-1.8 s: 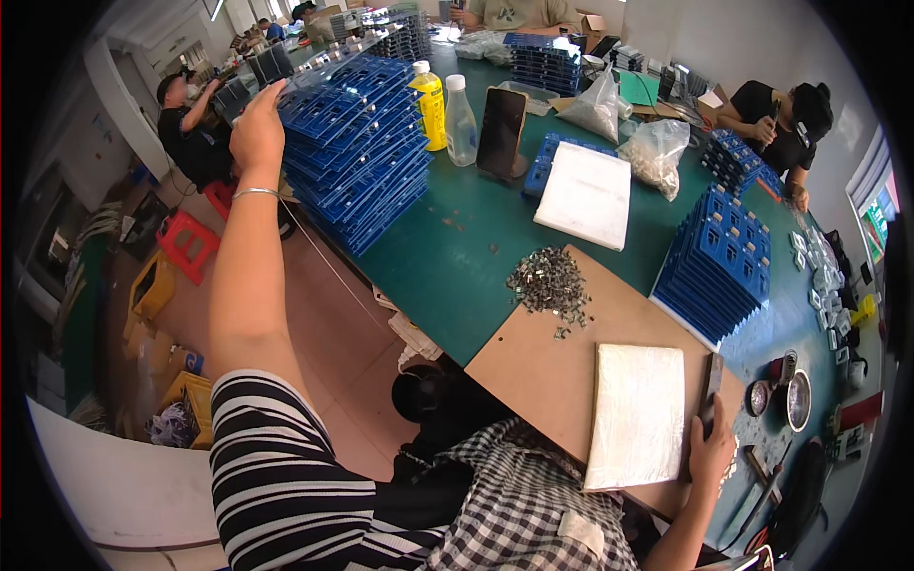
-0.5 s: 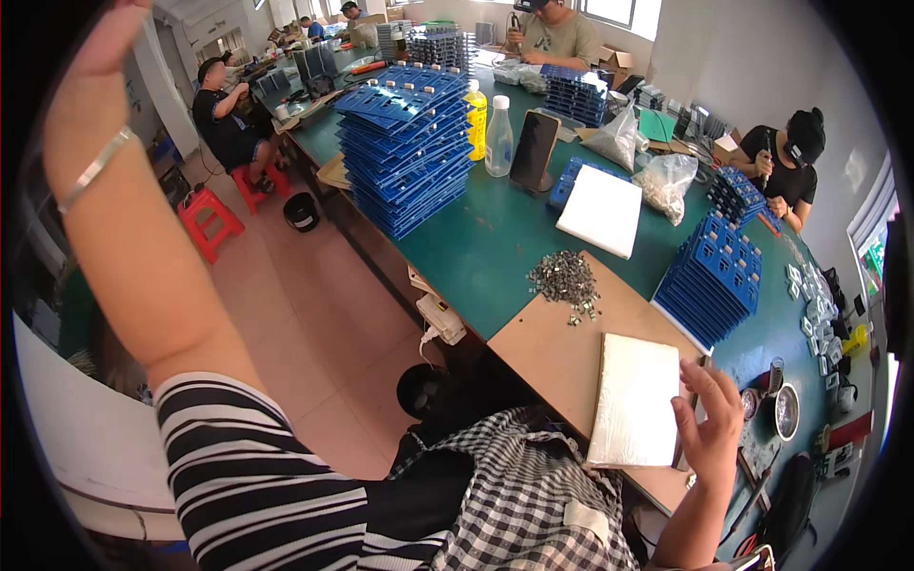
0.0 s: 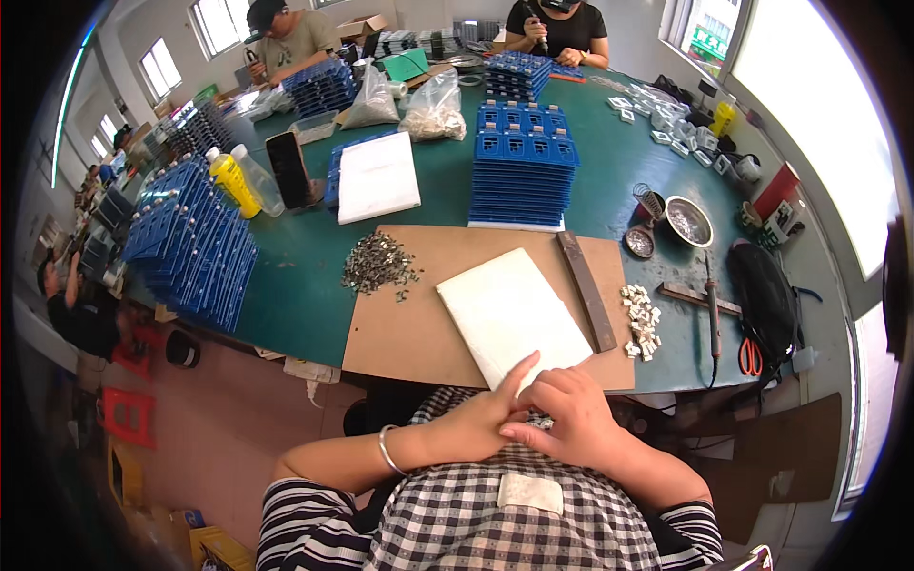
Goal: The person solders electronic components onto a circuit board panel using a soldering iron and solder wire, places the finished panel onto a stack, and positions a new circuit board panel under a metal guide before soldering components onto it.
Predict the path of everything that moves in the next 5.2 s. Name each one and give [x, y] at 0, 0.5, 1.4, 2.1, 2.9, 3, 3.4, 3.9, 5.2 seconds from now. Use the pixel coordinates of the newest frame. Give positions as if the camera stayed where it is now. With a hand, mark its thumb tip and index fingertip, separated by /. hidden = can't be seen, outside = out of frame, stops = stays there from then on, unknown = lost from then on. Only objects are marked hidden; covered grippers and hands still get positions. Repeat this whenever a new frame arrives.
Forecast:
blue circuit board panel: [524, 131] [524, 131] [524, 131] [524, 131] [524, 131] [524, 131] [524, 131] [528, 135] [381, 358]
white foam pad with cardboard backing: [513, 320] [512, 327] [512, 351] [555, 69] [524, 123] [523, 123] [524, 124] [522, 114] [403, 260]
left hand: [520, 413]/[529, 349] [450, 424]/[454, 413] [388, 406]/[397, 409] [409, 35]/[432, 51] [473, 106]/[469, 115] [472, 106]/[468, 116] [472, 107]/[469, 119] [470, 96]/[468, 108] [362, 294]/[402, 255]
right hand: [504, 430]/[526, 410] [543, 361]/[553, 371] [567, 381]/[565, 364] [625, 72]/[614, 75] [563, 119]/[568, 126] [562, 118]/[566, 126] [563, 119]/[566, 128] [560, 109]/[566, 114] [461, 262]/[502, 223]

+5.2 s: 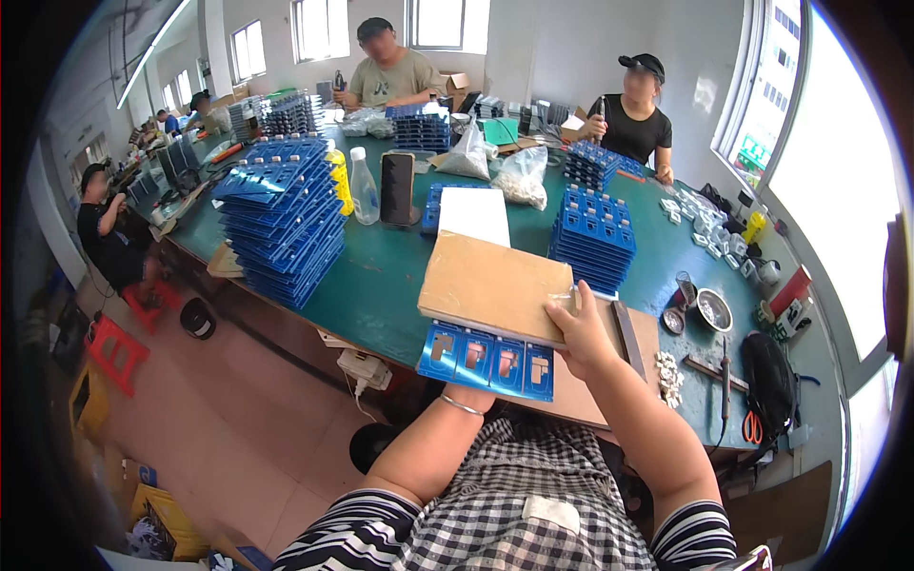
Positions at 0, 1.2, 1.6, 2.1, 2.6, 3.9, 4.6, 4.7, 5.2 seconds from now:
blue circuit board panel: [490, 350] [566, 322] [570, 413] [544, 382] stops
white foam pad with cardboard backing: [496, 290] [598, 316] [604, 402] [567, 382] [564, 374] stops
flat rusty metal bar: [628, 338] [628, 338] [628, 338] [628, 338] [628, 338] [627, 352] [569, 357] stops
thin solder wire: hidden [578, 271] hidden hidden hidden [560, 403] [561, 403] [560, 402] hidden
left hand: [470, 302]/[509, 280] [584, 298]/[607, 298] [600, 411]/[622, 398] [566, 409]/[593, 403] [565, 407]/[592, 402] [543, 399]/[561, 386] [545, 397]/[558, 387] stops
right hand: [546, 301]/[576, 281] [593, 327]/[614, 306] [614, 432]/[617, 408] [579, 436]/[568, 427] [612, 419]/[613, 394] [619, 362]/[636, 336] [566, 372]/[582, 351] [565, 376]/[583, 348] [611, 374]/[622, 349]

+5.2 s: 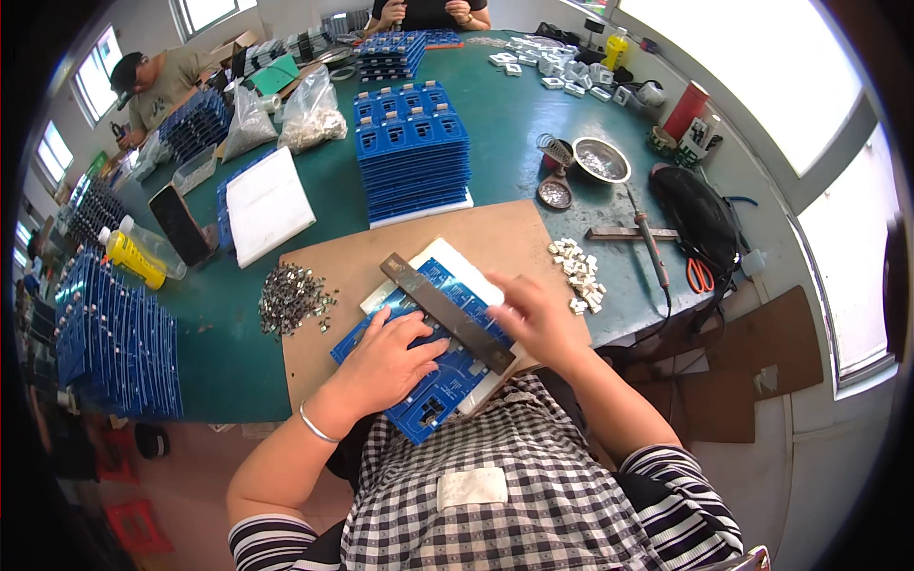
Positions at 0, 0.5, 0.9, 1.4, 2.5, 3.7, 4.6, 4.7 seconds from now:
gray and orange soldering iron: [650, 246] [642, 232] [641, 239] [485, 330] [525, 297] [464, 318] stops
thin solder wire: hidden hidden hidden [484, 400] [380, 343] [389, 338] stops
left hand: [432, 369]/[441, 349] [372, 357]/[384, 348] [365, 366]/[363, 370] [462, 413]/[454, 407] [357, 365]/[353, 359] [375, 356]/[371, 357] [376, 350]/[372, 348] [376, 350]/[373, 347]
right hand: [502, 305]/[502, 266] [663, 250]/[645, 239] [657, 266]/[659, 250] [484, 411]/[502, 379] [552, 348]/[560, 297] [482, 343]/[477, 320] stops

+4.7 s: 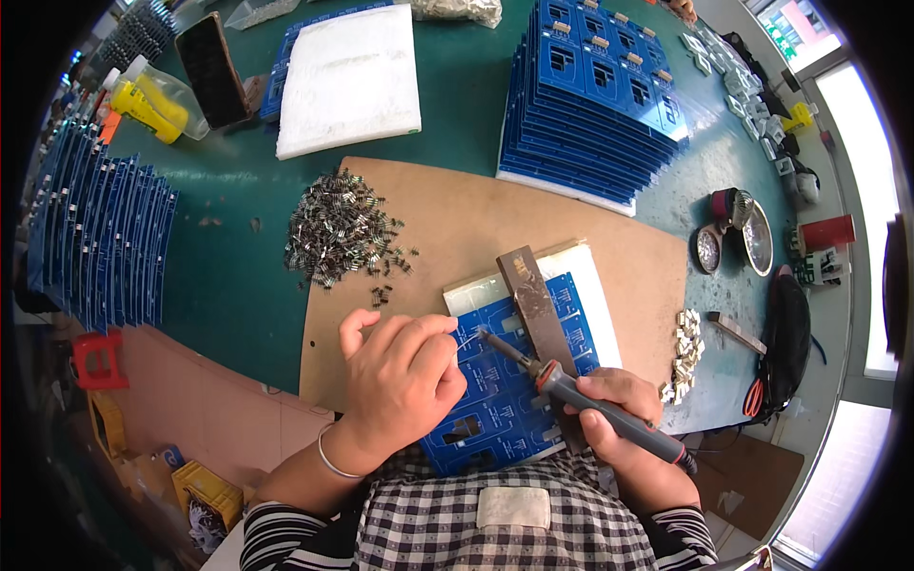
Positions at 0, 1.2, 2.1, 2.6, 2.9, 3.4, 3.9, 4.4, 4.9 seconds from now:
gray and orange soldering iron: [576, 393] [574, 399] [571, 417] [569, 410] [569, 403] [595, 434] [584, 436] [600, 432] [600, 420]
thin solder wire: [468, 341] [469, 347] [474, 356] [474, 350] [475, 339] [478, 383] [490, 387] [444, 376] [568, 456]
left hand: [442, 353]/[442, 357] [442, 355]/[442, 362] [448, 366]/[452, 372] [454, 359]/[449, 371] [451, 349]/[449, 351] [461, 399]/[460, 399] [478, 406]/[480, 403] [439, 398]/[433, 390] [547, 462]/[543, 455]
right hand: [573, 417]/[577, 383] [568, 423]/[580, 394] [564, 442]/[577, 411] [562, 438]/[575, 403] [562, 436]/[578, 400] [601, 463]/[613, 435] [587, 463]/[597, 435] [607, 465]/[619, 430] [571, 449]/[593, 453]

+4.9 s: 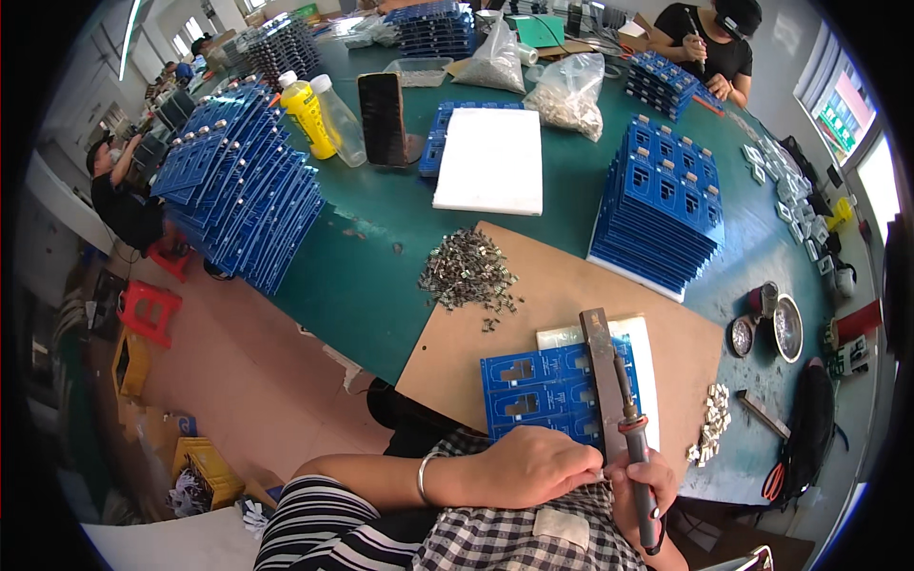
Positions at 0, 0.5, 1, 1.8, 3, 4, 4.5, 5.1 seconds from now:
gray and orange soldering iron: [636, 445] [650, 463] [619, 467] [613, 465] [617, 473] [610, 475] [611, 468] [619, 462]
thin solder wire: [606, 471] [537, 417] [546, 417] [552, 407] [547, 422] [553, 415] [554, 405] [587, 489]
left hand: [587, 475]/[588, 462] [507, 417]/[512, 417] [522, 418]/[523, 417] [528, 414]/[534, 410] [527, 423]/[531, 422] [531, 415]/[537, 418] [537, 407]/[544, 407] [569, 502]/[573, 491]
right hand: [608, 471]/[627, 470] [644, 513]/[666, 474] [628, 493]/[635, 467] [616, 486]/[624, 464] [622, 501]/[630, 478] [615, 499]/[622, 475] [616, 494]/[623, 468] [587, 498]/[613, 488]

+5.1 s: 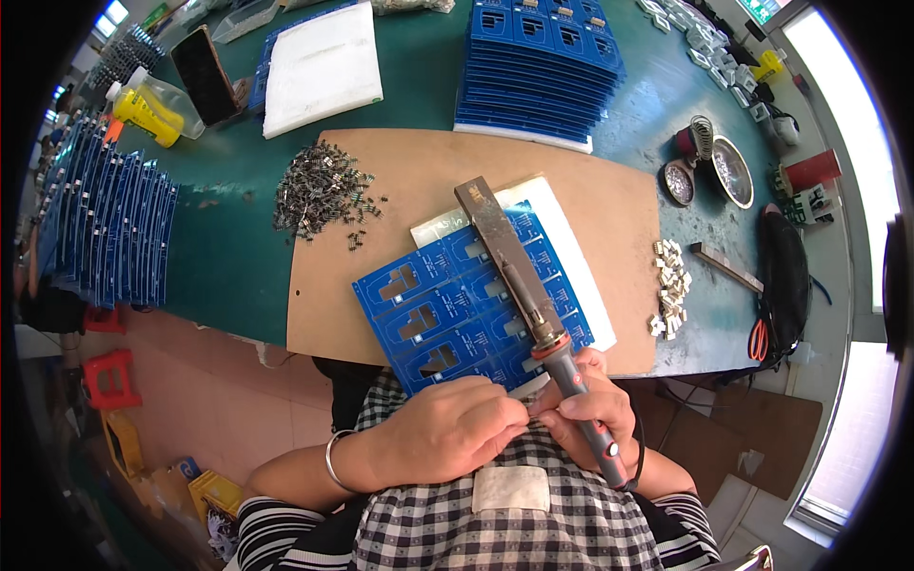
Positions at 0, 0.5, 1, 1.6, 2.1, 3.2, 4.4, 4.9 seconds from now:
gray and orange soldering iron: [561, 364] [600, 393] [576, 400] [572, 392] [571, 387] [588, 402] [570, 401] [599, 425]
thin solder wire: [533, 407] [472, 370] [473, 362] [475, 352] [476, 343] [471, 362] [479, 347] [484, 384]
left hand: [517, 426]/[514, 414] [435, 381]/[438, 383] [447, 380]/[447, 377] [446, 372]/[448, 372] [452, 357]/[457, 355] [442, 368]/[446, 371] [459, 356]/[462, 354] [459, 391]/[461, 401]
right hand: [539, 415]/[562, 402] [620, 432]/[610, 390] [592, 428]/[583, 395] [593, 419]/[581, 384] [587, 411]/[578, 378] [611, 427]/[599, 397] [588, 428]/[580, 396] [617, 459]/[608, 422]

